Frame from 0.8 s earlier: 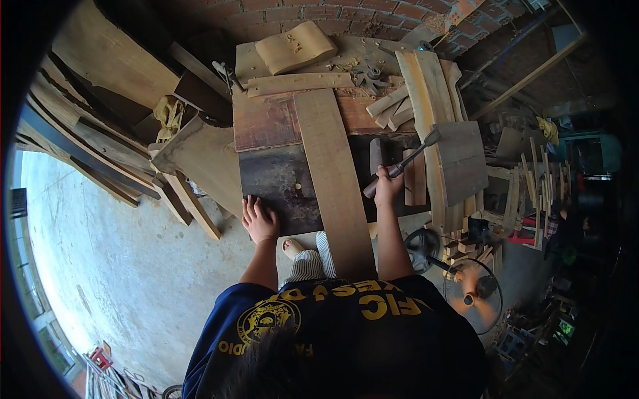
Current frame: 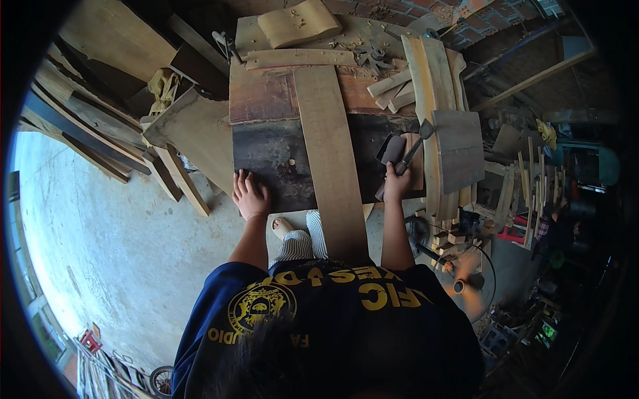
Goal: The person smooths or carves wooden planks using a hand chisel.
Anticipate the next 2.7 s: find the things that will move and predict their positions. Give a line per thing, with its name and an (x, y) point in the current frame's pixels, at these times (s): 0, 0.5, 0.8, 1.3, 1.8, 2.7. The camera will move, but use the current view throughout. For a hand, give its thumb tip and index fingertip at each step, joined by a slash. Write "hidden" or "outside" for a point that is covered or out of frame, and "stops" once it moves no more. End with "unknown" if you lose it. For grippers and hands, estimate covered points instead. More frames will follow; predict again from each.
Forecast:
wide-blade hand chisel: (404, 163) (338, 204) (333, 185) (321, 111) (323, 105) (318, 92)
right hand: (389, 163)/(395, 166) (342, 232)/(349, 207) (335, 209)/(336, 190) (321, 124)/(322, 112) (319, 112)/(320, 101) (310, 95)/(314, 84)

